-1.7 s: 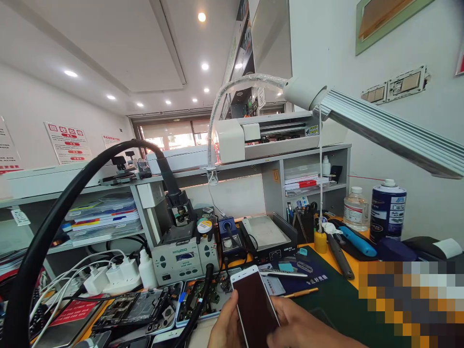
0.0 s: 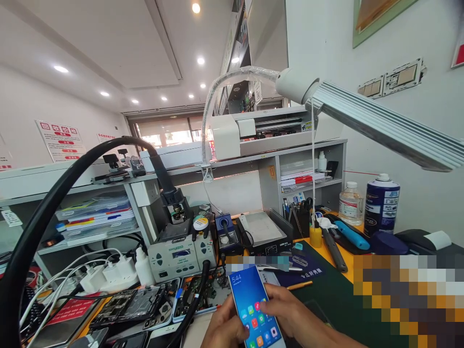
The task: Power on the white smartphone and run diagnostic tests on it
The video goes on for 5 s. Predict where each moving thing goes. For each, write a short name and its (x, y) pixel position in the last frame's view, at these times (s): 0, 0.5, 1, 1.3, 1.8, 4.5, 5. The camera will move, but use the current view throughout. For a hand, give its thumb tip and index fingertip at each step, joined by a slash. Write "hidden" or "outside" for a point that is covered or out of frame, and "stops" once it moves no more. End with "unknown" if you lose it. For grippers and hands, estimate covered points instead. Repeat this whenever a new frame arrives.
white smartphone: (255, 309) (256, 309) (256, 309) (256, 307) (255, 308) (264, 284) (264, 275)
left hand: (247, 332)/(253, 291) (255, 343)/(258, 298) (260, 325)/(256, 289) (240, 332)/(251, 291) (248, 325)/(250, 288) unknown
right hand: (256, 301)/(245, 302) (255, 304)/(250, 308) (260, 296)/(251, 308) (260, 294)/(253, 310) (266, 319)/(247, 304) (277, 273)/(252, 276) (283, 318)/(255, 267)

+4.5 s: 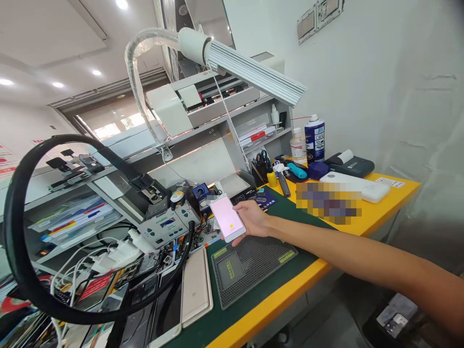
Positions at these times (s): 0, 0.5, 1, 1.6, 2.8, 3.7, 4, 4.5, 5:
white smartphone: (228, 218) (228, 214) (227, 213) (222, 229) (226, 233) stops
right hand: (235, 209)/(221, 217) (240, 232)/(223, 211) (239, 231)/(221, 211) (232, 237)/(214, 225) (234, 235)/(219, 228) (232, 231)/(215, 225) (235, 233)/(215, 226) (224, 221)/(217, 225) (224, 214)/(215, 226)

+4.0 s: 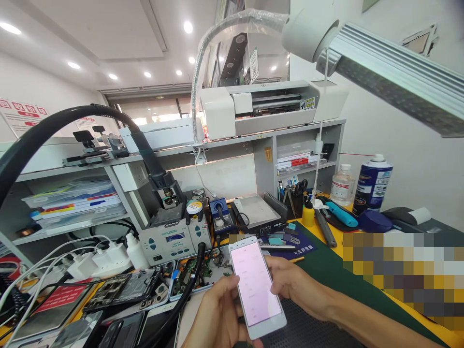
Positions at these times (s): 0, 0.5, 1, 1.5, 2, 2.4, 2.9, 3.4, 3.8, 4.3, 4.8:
left hand: (239, 274)/(257, 271) (242, 281)/(250, 266) (250, 293)/(248, 265) (249, 295)/(248, 263) (247, 303)/(252, 264) (247, 307)/(263, 274) (247, 307)/(263, 274) (248, 307)/(263, 273) (247, 305)/(259, 272) (247, 305)/(253, 267) (247, 304)/(259, 275)
right hand: (274, 294)/(243, 269) (257, 266)/(242, 267) (258, 256)/(240, 267) (257, 265)/(245, 273) (258, 273)/(245, 271) (272, 301)/(248, 279) (265, 289)/(244, 273) (264, 289)/(243, 273) (263, 288)/(244, 274) (259, 279)/(242, 272) (258, 274)/(243, 271)

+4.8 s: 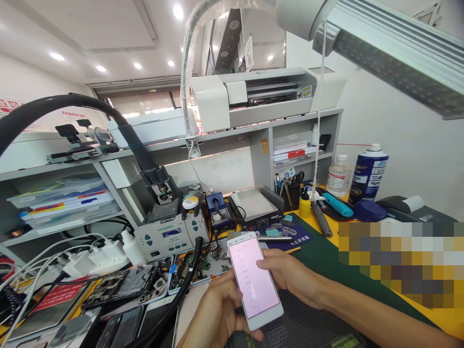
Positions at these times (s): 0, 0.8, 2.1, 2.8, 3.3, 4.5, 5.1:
white smartphone: (254, 279) (254, 280) (254, 280) (254, 280) (254, 280) (245, 270) (243, 270)
left hand: (244, 295)/(256, 267) (244, 290)/(249, 261) (244, 292)/(249, 260) (244, 293)/(249, 259) (258, 303)/(257, 270) (238, 300)/(252, 262) (237, 294)/(252, 261)
right hand: (254, 265)/(240, 263) (257, 274)/(240, 265) (258, 278)/(239, 265) (254, 267)/(241, 264) (254, 258)/(243, 269) (267, 317)/(232, 261) (267, 313)/(233, 260)

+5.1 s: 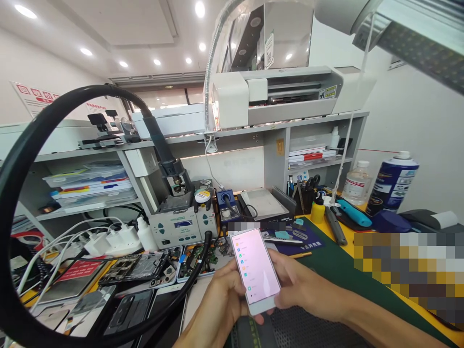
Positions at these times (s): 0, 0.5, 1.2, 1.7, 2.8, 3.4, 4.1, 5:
white smartphone: (254, 268) (257, 269) (257, 270) (256, 269) (266, 279) (269, 281) (265, 276) (265, 276)
left hand: (247, 290)/(263, 260) (249, 290)/(264, 261) (249, 290)/(262, 259) (247, 284)/(262, 264) (253, 280)/(263, 259) (256, 285)/(269, 266) (246, 256)/(266, 258) (243, 255)/(267, 257)
right hand: (278, 313)/(244, 257) (275, 302)/(247, 259) (274, 298)/(247, 259) (279, 314)/(246, 259) (266, 257)/(253, 266) (270, 242)/(256, 269) (270, 252)/(249, 255) (269, 248)/(252, 260)

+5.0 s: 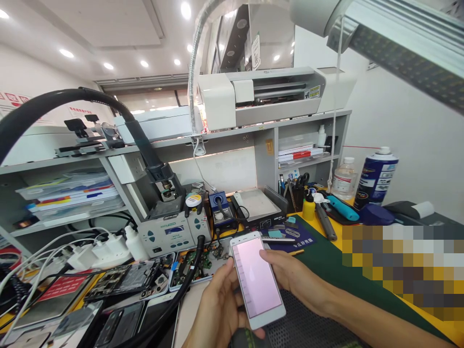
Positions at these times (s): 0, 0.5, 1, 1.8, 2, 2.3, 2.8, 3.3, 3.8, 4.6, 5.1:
left hand: (235, 259)/(259, 258) (235, 258)/(261, 259) (229, 254)/(259, 258) (230, 254)/(259, 259) (235, 260)/(253, 258) (243, 280)/(255, 262) (249, 300)/(257, 265) (254, 309)/(258, 265) (245, 298)/(254, 264) (244, 293)/(259, 266) (243, 290)/(257, 267)
right hand: (260, 250)/(244, 263) (261, 245)/(241, 257) (261, 247)/(239, 252) (269, 281)/(240, 256) (273, 291)/(240, 254) (276, 308)/(240, 259) (277, 311)/(241, 259) (278, 311)/(240, 258) (276, 300)/(241, 256) (275, 297)/(243, 262) (276, 299)/(243, 262)

